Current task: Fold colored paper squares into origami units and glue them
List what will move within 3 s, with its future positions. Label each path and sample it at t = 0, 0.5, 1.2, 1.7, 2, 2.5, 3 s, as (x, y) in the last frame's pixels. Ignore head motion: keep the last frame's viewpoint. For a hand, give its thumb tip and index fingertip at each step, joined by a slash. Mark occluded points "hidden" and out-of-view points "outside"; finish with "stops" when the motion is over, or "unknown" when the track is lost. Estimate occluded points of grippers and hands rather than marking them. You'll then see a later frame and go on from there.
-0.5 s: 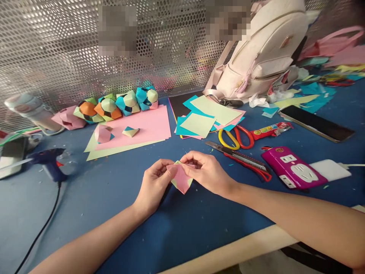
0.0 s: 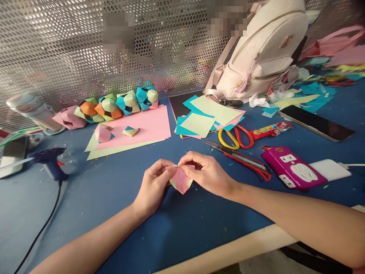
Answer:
left hand: (176, 167)/(176, 172) (177, 169)/(176, 173) (181, 173)/(181, 173) (179, 172)/(175, 176) (181, 174)/(179, 173) (178, 174)/(175, 181) (178, 170)/(175, 177)
right hand: (182, 167)/(180, 171) (187, 169)/(178, 175) (184, 169)/(187, 178) (183, 170)/(181, 172) (185, 168)/(186, 177) (182, 169)/(183, 176) (179, 171)/(183, 173)

